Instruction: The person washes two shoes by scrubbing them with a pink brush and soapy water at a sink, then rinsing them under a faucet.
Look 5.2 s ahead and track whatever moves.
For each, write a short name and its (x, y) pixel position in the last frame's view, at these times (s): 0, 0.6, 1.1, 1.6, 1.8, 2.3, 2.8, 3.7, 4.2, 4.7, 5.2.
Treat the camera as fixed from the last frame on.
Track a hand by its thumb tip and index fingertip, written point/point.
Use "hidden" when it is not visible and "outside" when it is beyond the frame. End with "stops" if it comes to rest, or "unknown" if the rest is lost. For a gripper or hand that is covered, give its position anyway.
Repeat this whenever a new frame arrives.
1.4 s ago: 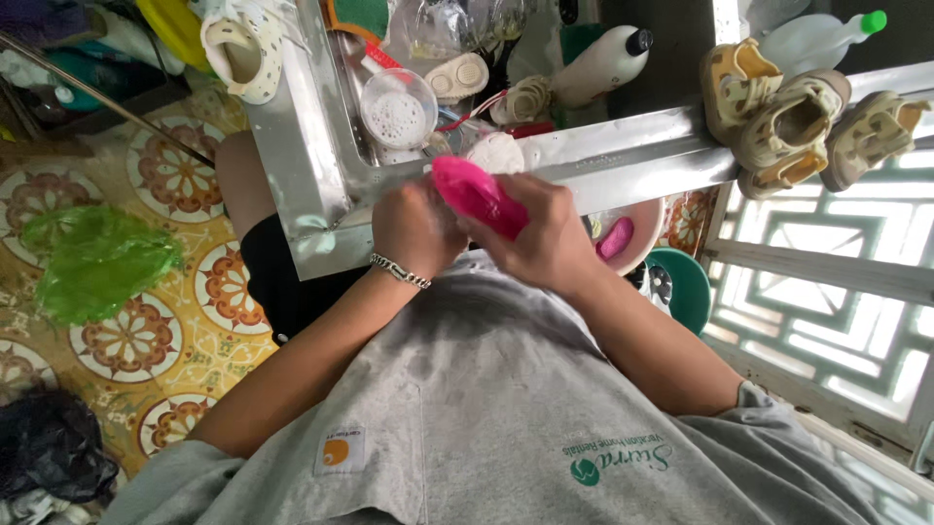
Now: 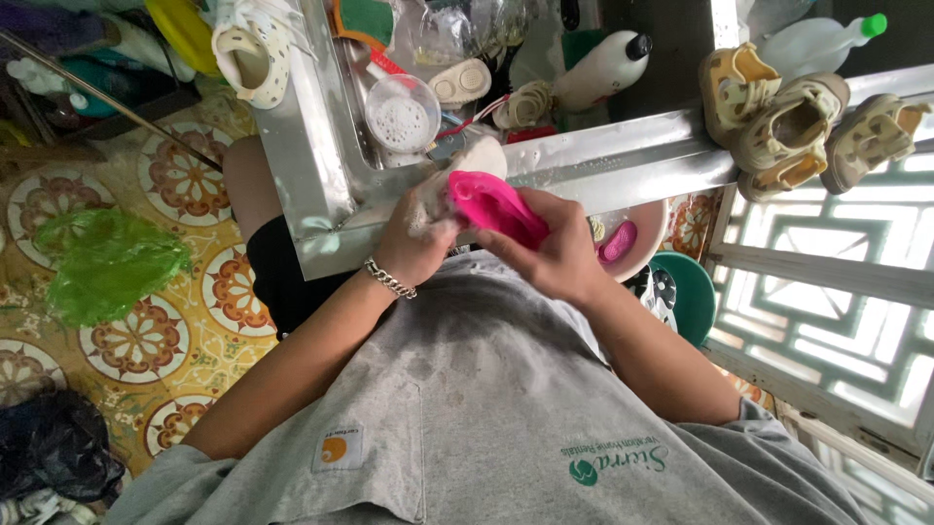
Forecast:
pink scrub brush: (496, 209) (499, 209) (497, 210) (538, 153) (514, 192) (479, 222) (540, 156) (557, 92) (387, 123) (449, 55) (505, 162)
small cream sandal: (461, 175) (473, 159) (470, 165) (464, 175) (467, 170) (469, 166) (467, 177) (454, 187) (362, 193) (387, 191) (453, 193)
left hand: (482, 197)/(480, 188) (478, 209)/(472, 211) (474, 208)/(466, 211) (475, 206)/(467, 209) (474, 211)/(470, 210) (474, 208)/(465, 215) (474, 204)/(461, 214) (446, 224)/(446, 204) (354, 224)/(351, 201) (389, 222)/(395, 196) (444, 234)/(464, 186)
right hand: (479, 222)/(501, 218) (491, 226)/(510, 219) (497, 215)/(512, 208) (518, 205)/(525, 174) (502, 225)/(506, 198) (485, 234)/(486, 209) (530, 192)/(544, 179) (541, 124)/(560, 100) (396, 128)/(404, 114) (454, 94)/(447, 62) (504, 188)/(505, 151)

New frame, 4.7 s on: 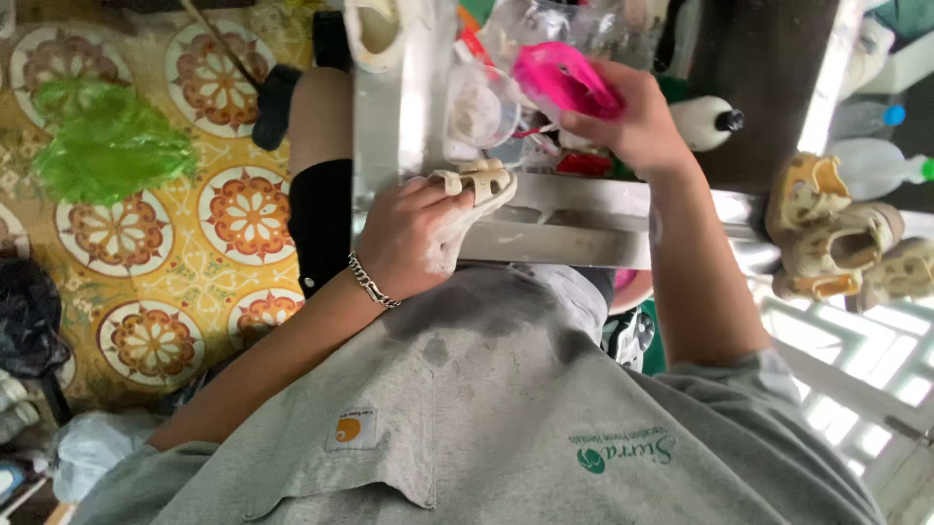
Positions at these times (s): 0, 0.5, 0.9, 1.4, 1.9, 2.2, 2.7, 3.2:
pink scrub brush: (566, 82) (590, 206) (610, 195) (578, 216) (568, 225) (556, 225) (621, 120) (456, 113)
small cream sandal: (468, 198) (521, 213) (528, 212) (520, 198) (526, 188) (529, 180) (512, 201) (470, 182)
left hand: (459, 228)/(475, 206) (499, 249)/(535, 211) (510, 240)/(520, 233) (510, 238)/(509, 238) (515, 233)/(515, 233) (515, 229)/(511, 225) (501, 224)/(538, 184) (457, 209)/(476, 160)
right hand: (559, 121)/(559, 85) (583, 231)/(593, 194) (587, 233)/(604, 196) (564, 247)/(584, 211) (569, 240)/(581, 219) (557, 245)/(571, 218) (593, 140)/(622, 134) (469, 118)/(477, 112)

